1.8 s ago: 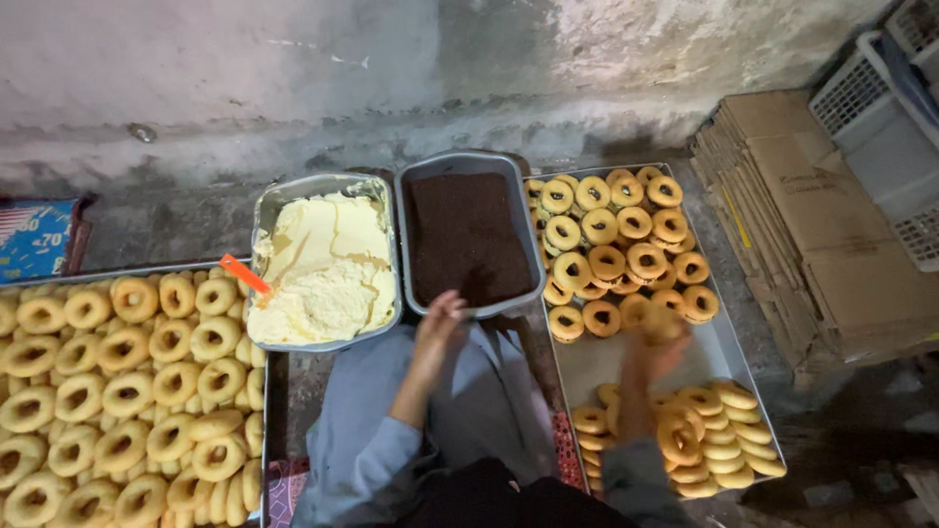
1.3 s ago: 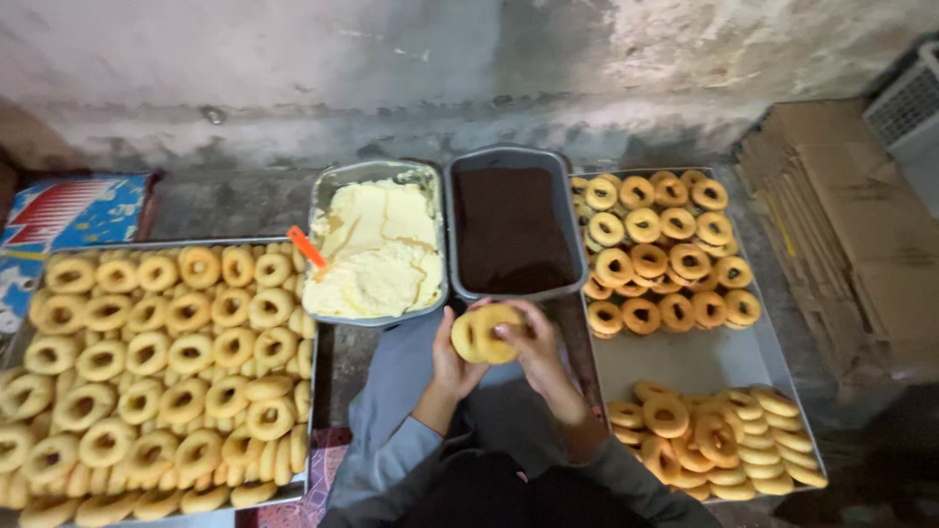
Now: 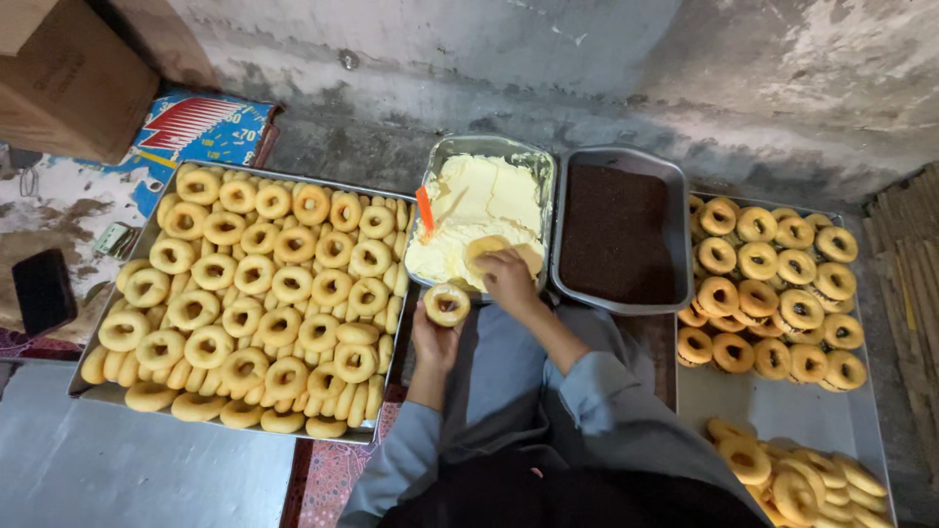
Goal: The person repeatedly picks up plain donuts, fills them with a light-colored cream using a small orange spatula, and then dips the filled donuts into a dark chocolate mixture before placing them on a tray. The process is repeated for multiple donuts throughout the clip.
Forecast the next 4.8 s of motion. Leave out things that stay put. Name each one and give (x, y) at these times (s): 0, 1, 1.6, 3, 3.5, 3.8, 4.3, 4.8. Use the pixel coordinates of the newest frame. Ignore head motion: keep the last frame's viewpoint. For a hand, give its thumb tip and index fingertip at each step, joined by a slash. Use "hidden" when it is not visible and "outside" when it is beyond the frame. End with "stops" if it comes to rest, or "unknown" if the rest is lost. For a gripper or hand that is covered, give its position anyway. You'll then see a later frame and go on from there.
golden ring donut: (486, 254) (484, 263) (461, 287) (657, 271) (649, 236) (643, 250) (876, 347) (856, 319)
golden ring donut: (446, 305) (450, 309) (442, 303) (607, 277) (603, 259) (633, 262) (857, 355) hidden
left hand: (416, 301)/(439, 286) (425, 307)/(446, 293) (426, 305)/(443, 289) (610, 276)/(606, 271) (595, 266)/(607, 259) (618, 258)/(630, 255) (642, 336)/(646, 326) (651, 347)/(653, 347)
right hand: (483, 275)/(473, 261) (477, 286)/(472, 274) (461, 316)/(453, 300) (689, 270)/(676, 262) (638, 254)/(644, 239) (660, 248)/(658, 244) (887, 344)/(884, 338) (867, 310)/(861, 318)

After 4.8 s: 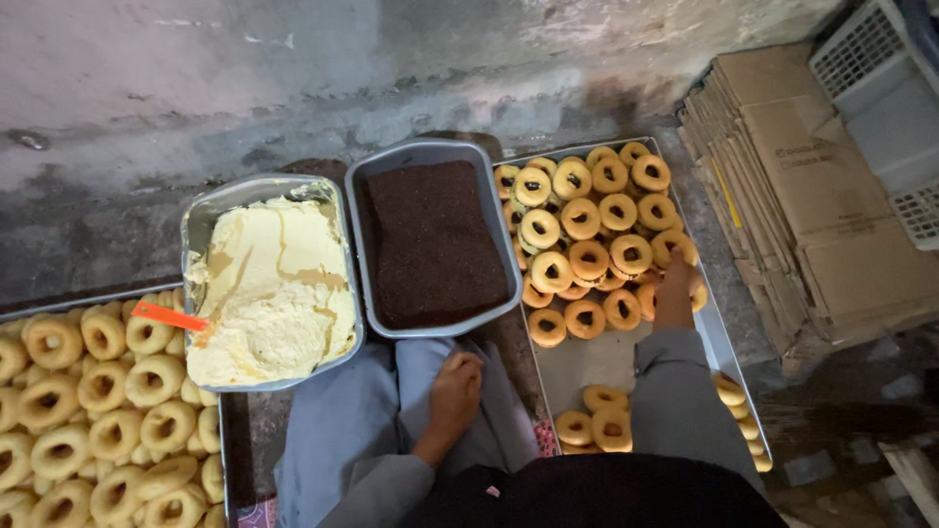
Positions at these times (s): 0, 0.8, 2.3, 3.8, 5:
golden ring donut: hidden hidden (256, 346) (253, 396) (472, 280)
golden ring donut: hidden hidden (246, 426) (255, 413) (418, 275)
left hand: (476, 372)/(479, 370) (451, 391)/(457, 393) (203, 436)/(242, 410) (226, 420)/(250, 391) (410, 279)/(419, 274)
right hand: (679, 239)/(679, 244) (581, 417)/(606, 401) (251, 373)/(235, 362) (250, 435)/(231, 422) (488, 282)/(481, 269)

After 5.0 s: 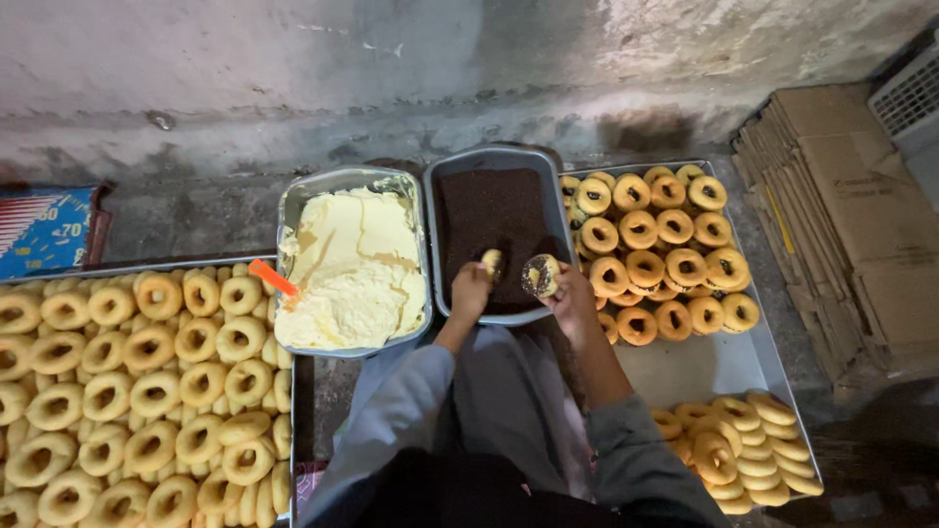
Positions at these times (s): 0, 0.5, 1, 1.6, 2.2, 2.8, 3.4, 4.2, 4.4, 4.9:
golden ring donut: (541, 274) (509, 270) (631, 368) (614, 368) stops
golden ring donut: hidden hidden hidden hidden (700, 455) (599, 389) (449, 361) (450, 364) (442, 366) (377, 387)
golden ring donut: hidden hidden hidden hidden hidden (575, 396) (396, 384) (394, 385) (393, 388) (368, 389)
left hand: (484, 268)/(492, 265) (483, 277)/(497, 270) (447, 332)/(451, 321) (418, 367)/(424, 359) (419, 369)/(424, 362) (458, 381)/(461, 370) (382, 393)/(380, 378) (392, 394)/(381, 384) (396, 395)/(388, 381) (346, 389)/(370, 369)
right hand: (561, 275)/(554, 263) (521, 277)/(533, 255) (630, 362)/(646, 359) (653, 375)/(694, 378) (688, 440)/(711, 422) (591, 392)/(599, 370) (446, 359)/(447, 337) (449, 357)/(449, 337) (444, 359)/(445, 337) (377, 379)/(376, 361)

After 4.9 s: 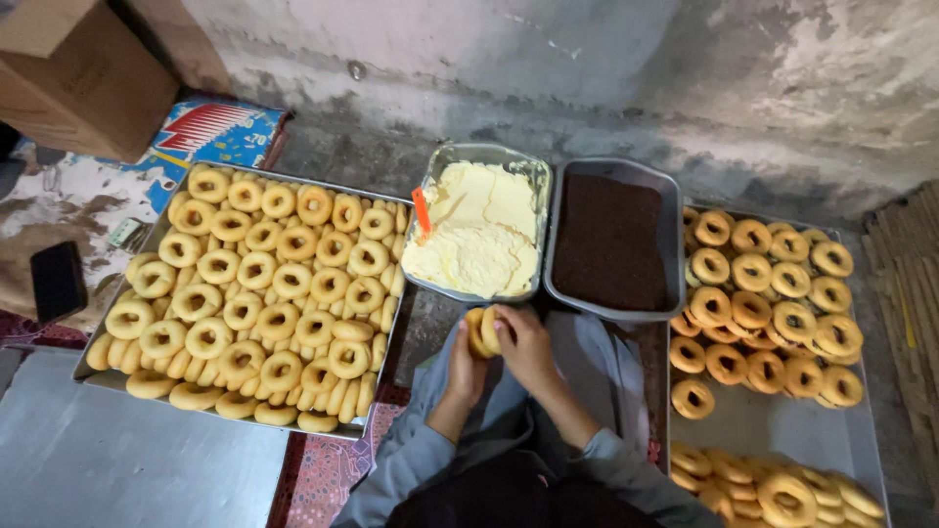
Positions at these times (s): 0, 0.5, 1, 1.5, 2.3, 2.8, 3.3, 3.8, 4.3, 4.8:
golden ring donut: (494, 329) (483, 279) (462, 271) (466, 269) (487, 257) (559, 269) (646, 287) (614, 254) (725, 361) (741, 407)
golden ring donut: (477, 333) (430, 310) (441, 307) (443, 302) (450, 301) (511, 295) (597, 285) (591, 272) hidden hidden
left hand: (460, 326)/(483, 317) (395, 303)/(424, 295) (416, 302)/(436, 291) (415, 300)/(436, 286) (427, 303)/(442, 291) (488, 293)/(505, 286) (597, 290)/(597, 279) (580, 261)/(599, 261) (667, 321)/(671, 301) outside/(690, 489)
right hand: (497, 321)/(499, 307) (504, 267)/(492, 263) (461, 293)/(455, 280) (463, 290)/(456, 277) (479, 278)/(476, 264) (560, 275)/(561, 265) (669, 289)/(662, 277) (619, 266)/(622, 256) (743, 366)/(735, 359) (748, 399)/(751, 410)

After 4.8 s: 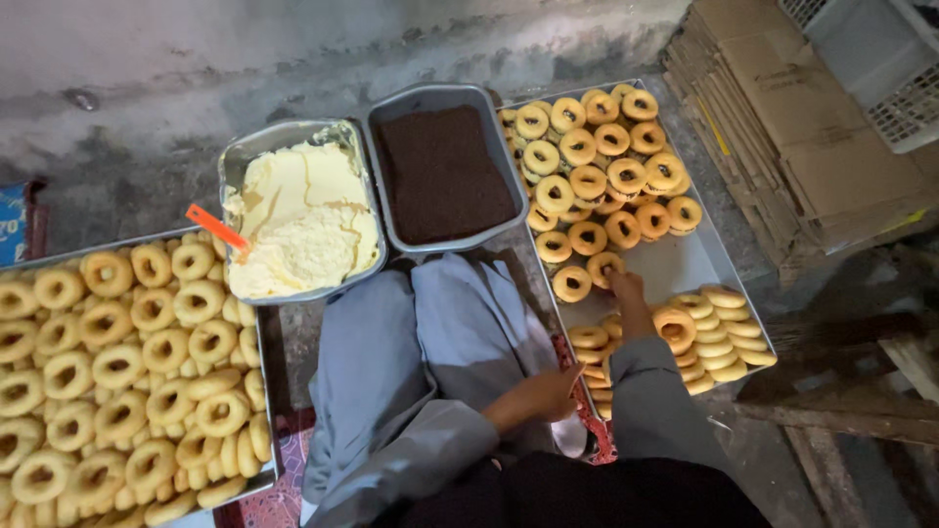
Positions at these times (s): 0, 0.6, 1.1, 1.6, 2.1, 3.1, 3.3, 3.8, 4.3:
golden ring donut: hidden (618, 371) (471, 277) (296, 316) (270, 304) (285, 302) (312, 249) (418, 206) (479, 199)
golden ring donut: hidden hidden (470, 324) (306, 330) (279, 325) (290, 320) (301, 316) (380, 258) (441, 205)
left hand: (576, 406)/(581, 360) (575, 413)/(575, 365) (447, 335)/(449, 312) (280, 332)/(307, 306) (250, 328)/(273, 303) (264, 321)/(285, 297) (270, 327)/(291, 305) (362, 266)/(374, 255) (437, 207)/(433, 212)
right hand: (604, 260)/(613, 267) (587, 352)/(591, 337) (476, 286)/(463, 284) (312, 344)/(296, 322) (289, 319)/(272, 308) (306, 320)/(290, 313) (318, 269)/(302, 264) (419, 218)/(413, 207) (495, 193)/(488, 183)

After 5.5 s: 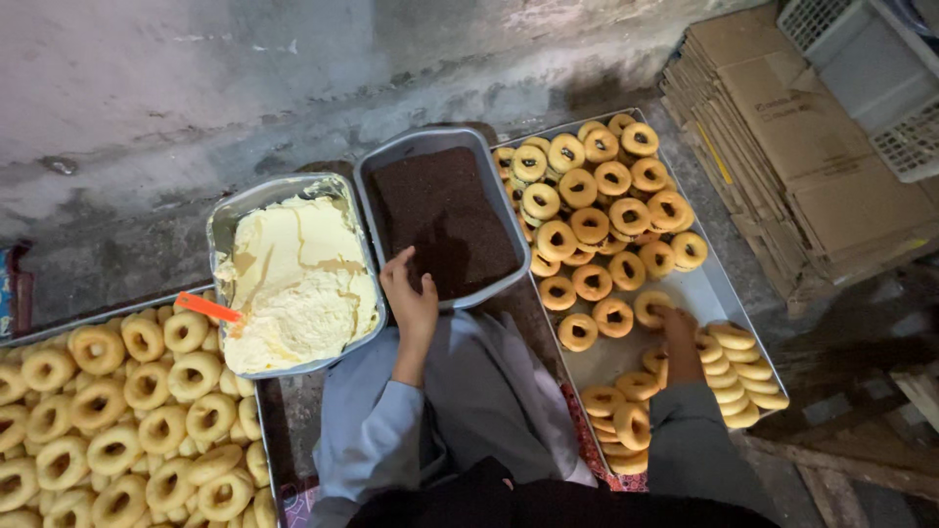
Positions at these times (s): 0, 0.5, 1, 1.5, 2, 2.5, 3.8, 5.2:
golden ring donut: (683, 383) (683, 383) (683, 383) (683, 383) (681, 388) (519, 352) (292, 341) (295, 373)
golden ring donut: hidden hidden hidden hidden hidden (511, 374) (283, 396) (297, 392)
left hand: (425, 277)/(412, 256) (354, 315)/(345, 301) (319, 338)/(312, 326) (351, 344)/(351, 332) (356, 362)/(355, 349) (507, 392)/(484, 356) (246, 410)/(268, 380) (270, 399)/(288, 372)
right hand: (652, 298)/(667, 299) (480, 225)/(486, 204) (433, 286)/(435, 275) (604, 303)/(637, 289) (652, 380)/(659, 361) (531, 331)/(499, 339) (293, 366)/(280, 353) (304, 405)/(296, 400)

